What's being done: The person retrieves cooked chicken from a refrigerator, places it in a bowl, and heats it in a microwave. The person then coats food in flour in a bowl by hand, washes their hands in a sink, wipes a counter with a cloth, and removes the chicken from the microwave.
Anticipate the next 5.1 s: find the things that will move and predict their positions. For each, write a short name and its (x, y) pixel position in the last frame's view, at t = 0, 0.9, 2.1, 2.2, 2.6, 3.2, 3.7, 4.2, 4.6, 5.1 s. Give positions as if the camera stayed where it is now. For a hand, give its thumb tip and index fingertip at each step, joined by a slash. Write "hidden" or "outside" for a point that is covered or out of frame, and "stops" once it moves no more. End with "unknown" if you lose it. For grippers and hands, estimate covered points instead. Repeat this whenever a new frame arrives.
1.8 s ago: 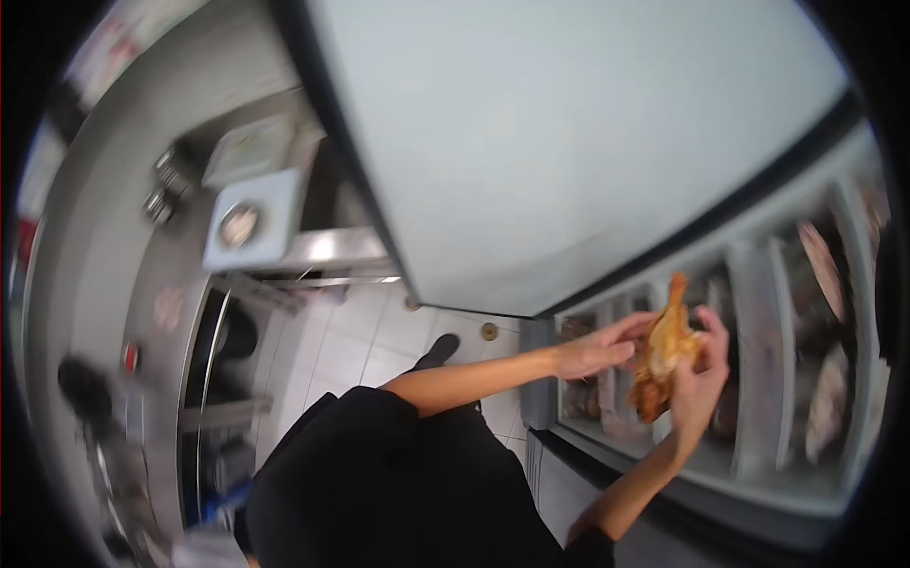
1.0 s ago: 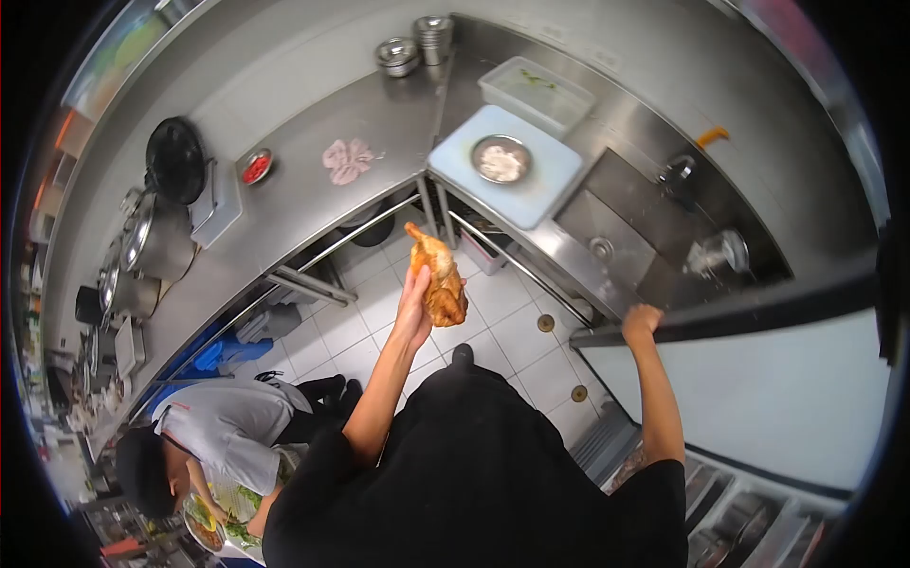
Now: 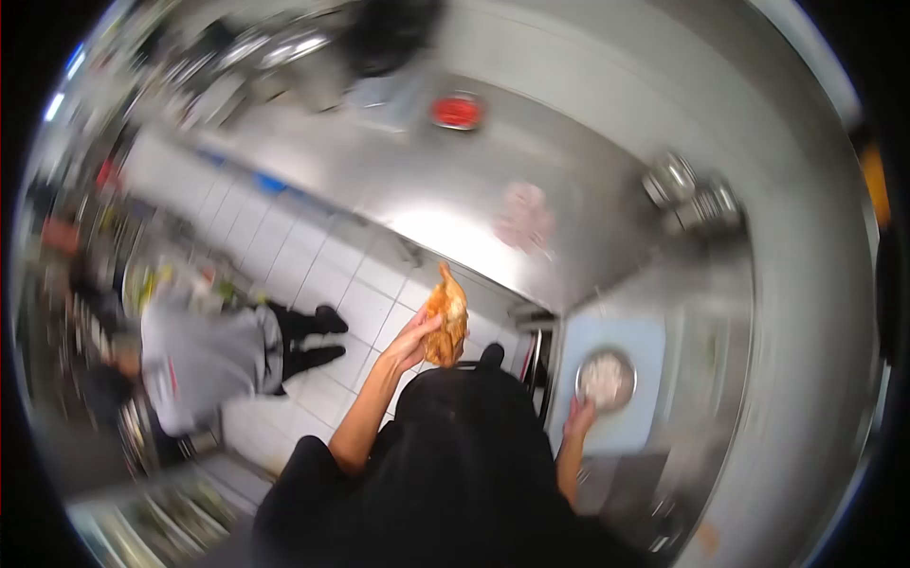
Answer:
cooked chicken leg: (446, 319) outside (308, 479) (294, 416) (217, 246) (145, 173) (127, 166) (111, 166) (102, 161) (103, 164)
steel bowl of raw white meat pieces: (606, 381) (443, 244) (368, 177) (360, 179) (302, 169) (206, 153) (155, 131) (112, 137) (92, 165) (91, 213)
left hand: (440, 317)/(451, 298) outside (299, 462)/(303, 458) (286, 411)/(292, 408) (207, 246)/(212, 242) (139, 176)/(144, 172) (123, 170)/(127, 166) (107, 169)/(110, 169) (99, 163)/(101, 165) (100, 166)/(102, 170)
right hand: (589, 398)/(587, 392) (432, 278)/(426, 277) (359, 185)/(361, 192) (350, 182)/(350, 191) (287, 172)/(288, 181) (192, 144)/(194, 152) (147, 125)/(147, 130) (110, 132)/(111, 135) (91, 156)/(94, 158) (85, 196)/(89, 193)

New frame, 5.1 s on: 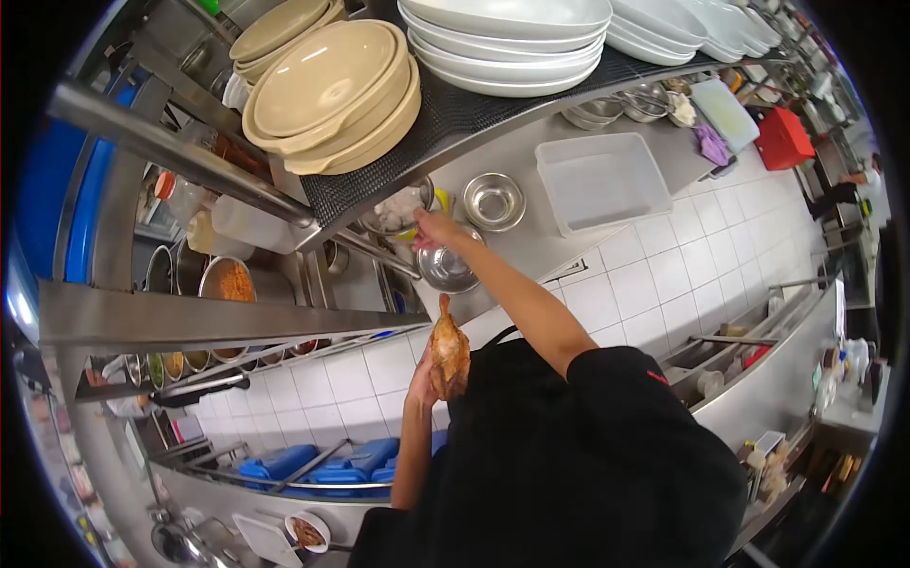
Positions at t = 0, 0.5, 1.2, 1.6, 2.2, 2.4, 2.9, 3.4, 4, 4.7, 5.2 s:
cooked chicken leg: (448, 352) (491, 353) (666, 251) (686, 220) (695, 234) (695, 231) (717, 182) (734, 165) (756, 155) (806, 364) (758, 493)
small white rectangular dish: hidden hidden (780, 35) (780, 35) (775, 35) (770, 36) (768, 108) (723, 145) (716, 182) (796, 361) (750, 484)
left hand: (433, 346)/(444, 332) (464, 360)/(478, 345) (634, 274)/(627, 255) (658, 238)/(649, 226) (668, 255)/(663, 242) (668, 252)/(663, 241) (694, 193)/(684, 187) (714, 174)/(702, 169) (741, 164)/(729, 150) (824, 348)/(831, 349) (788, 488)/(785, 501)
right hand: (416, 210)/(418, 233) (564, 255)/(561, 264) (813, 66)/(809, 58) (790, 49)/(786, 39) (780, 38)/(778, 33) (774, 45)/(774, 37) (776, 129)/(775, 115) (725, 160)/(729, 148) (724, 201)/(723, 197) (784, 384)/(780, 384) (735, 491)/(731, 489)

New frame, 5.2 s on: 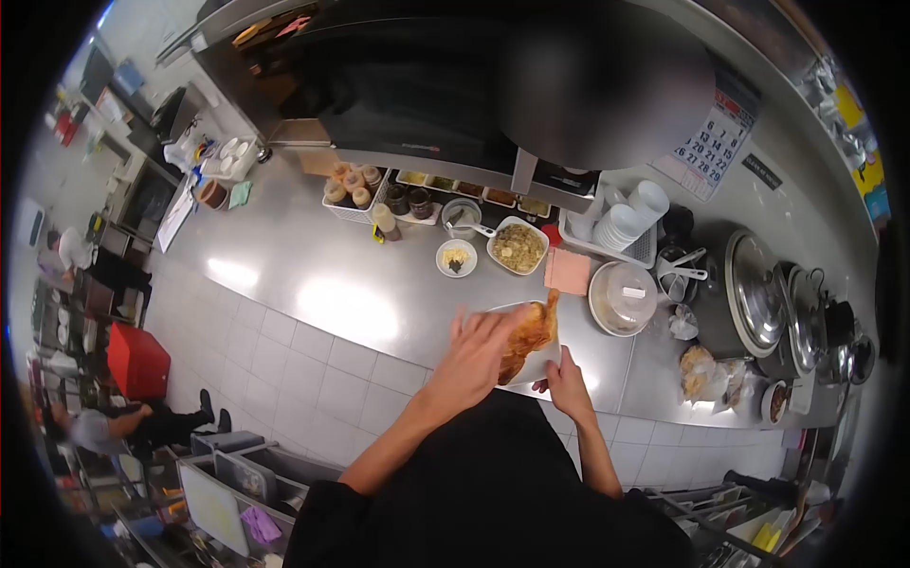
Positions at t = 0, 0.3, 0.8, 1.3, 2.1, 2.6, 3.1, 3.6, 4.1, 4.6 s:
cooked chicken leg: (529, 332) (533, 322) (546, 338) (443, 243) (425, 79) (434, 54) hidden hidden hidden hidden
small white rectangular dish: (523, 345) (534, 327) (545, 342) (444, 256) (427, 89) (435, 64) hidden hidden hidden hidden
black microwave door: (419, 99) (419, 99) (384, 124) (273, 230) (281, 228) (346, 172) (417, 104) (439, 100) stops
left hand: (506, 339)/(523, 309) (543, 130)/(517, 91) (530, 162)/(471, 154) (205, 332)/(213, 302) (255, 343)/(262, 320) (334, 308)/(368, 270) (514, 200)/(514, 190) (540, 195)/(550, 185) (561, 158)/(592, 163) (576, 145)/(593, 168)
right hand: (552, 362)/(549, 358) (566, 348)/(560, 344) (577, 367)/(570, 355) (512, 242)/(492, 234) (452, 92)/(448, 89) (501, 179)/(494, 167) (610, 203)/(604, 200) (544, 327)/(539, 325) (547, 313)/(538, 312) (576, 328)/(564, 322)

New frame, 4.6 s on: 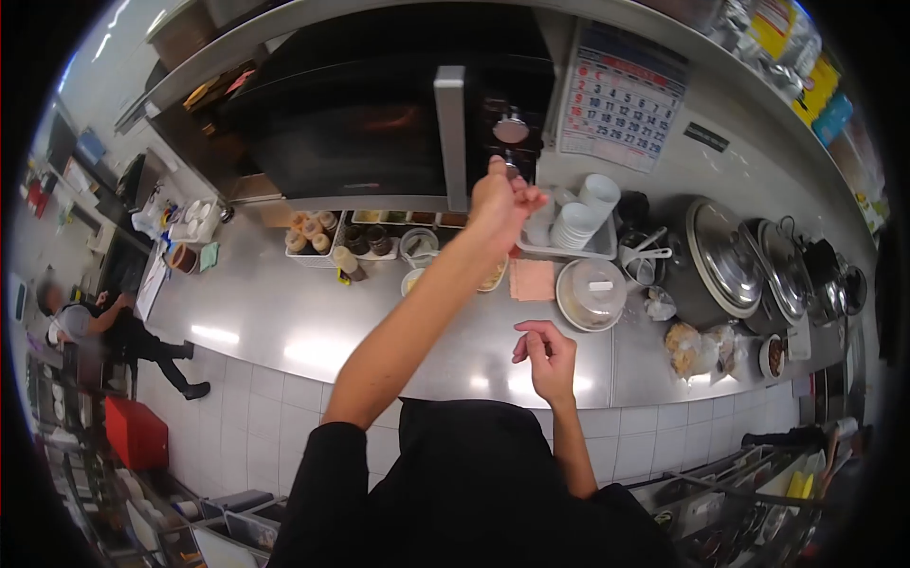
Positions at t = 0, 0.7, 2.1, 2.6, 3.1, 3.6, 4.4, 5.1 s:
steel bowl of raw white meat pieces: hidden hidden hidden hidden hidden hidden outside (726, 468)
silver microwave timer knob: (502, 168) (511, 164) hidden hidden (563, 157) (563, 157) (563, 157) hidden
left hand: (496, 158)/(516, 175) (514, 152)/(525, 168) outside outside outside outside (602, 461)/(600, 457) (720, 457)/(715, 455)
right hand: (531, 334)/(519, 331) (505, 359)/(499, 350) outside outside outside outside outside (734, 480)/(727, 482)

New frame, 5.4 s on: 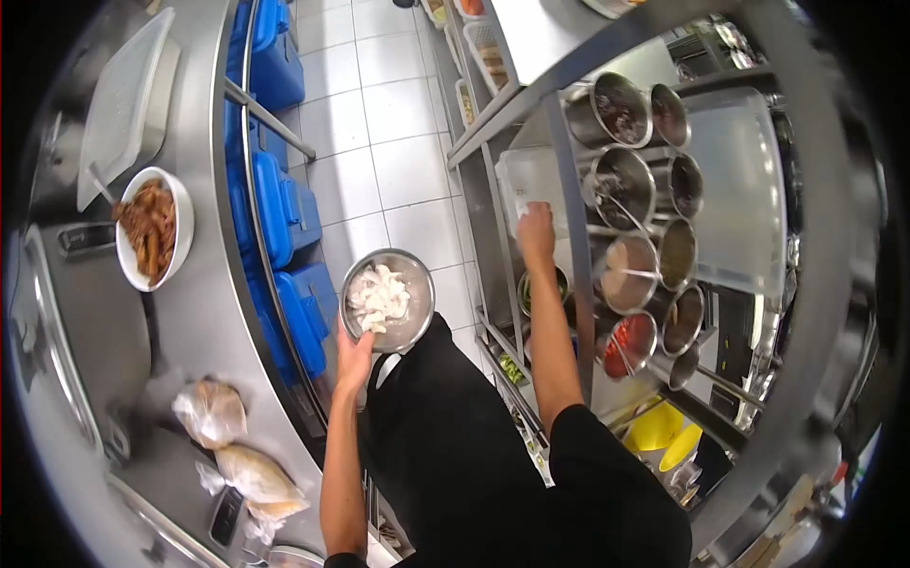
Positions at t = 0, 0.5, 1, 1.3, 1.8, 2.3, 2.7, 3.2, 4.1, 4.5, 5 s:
steel bowl of raw white meat pieces: (387, 300) (412, 199) (452, 188) (447, 188) (424, 227) (361, 370) (400, 532) outside outside outside outside
left hand: (370, 330)/(355, 302) (398, 220)/(395, 207) (435, 208)/(429, 185) (428, 212)/(422, 181) (404, 260)/(397, 224) (357, 412)/(321, 356) (391, 553)/(380, 518) outside outside outside outside
right hand: (523, 216)/(527, 207) (514, 202)/(515, 195) (487, 179)/(491, 176) (455, 171)/(457, 162) (433, 224)/(434, 189) (354, 384)/(325, 349) (382, 535)/(364, 517) outside outside outside outside

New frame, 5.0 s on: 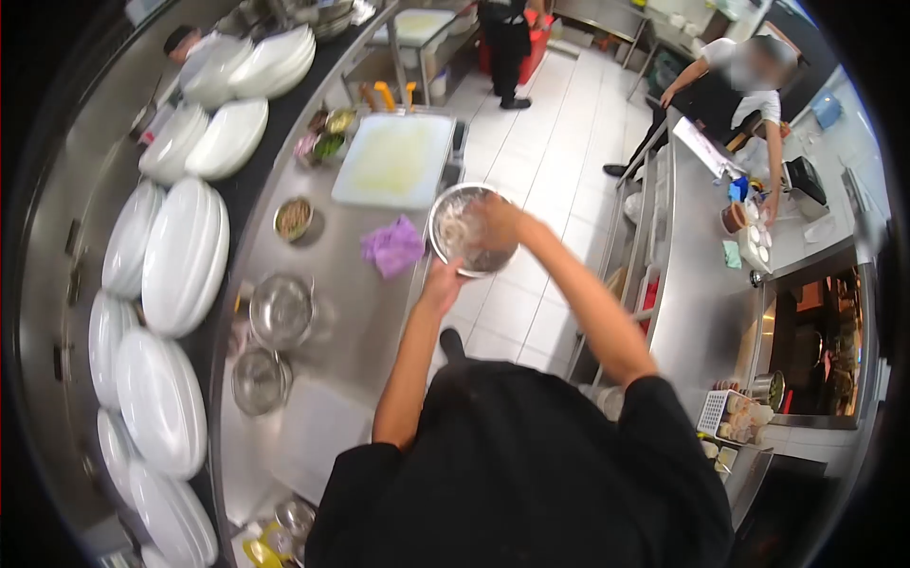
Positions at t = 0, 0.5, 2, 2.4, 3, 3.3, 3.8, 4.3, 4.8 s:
steel bowl of raw white meat pieces: (473, 229) (510, 166) (606, 143) (554, 147) (573, 133) (596, 122) (615, 113) (611, 128) (615, 142)
left hand: (464, 258)/(471, 239) (497, 181)/(508, 175) (602, 153)/(600, 149) (556, 157)/(549, 154) (570, 141)/(569, 141) (590, 128)/(591, 131) (611, 117)/(612, 120) (612, 136)/(598, 130) (611, 143)/(597, 132)
right hand: (473, 253)/(466, 210) (497, 155)/(515, 152) (649, 137)/(643, 136) (689, 113)/(686, 114) (581, 132)/(577, 114) (587, 129)/(590, 114) (619, 100)/(616, 97) (622, 130)/(615, 119) (612, 144)/(612, 140)

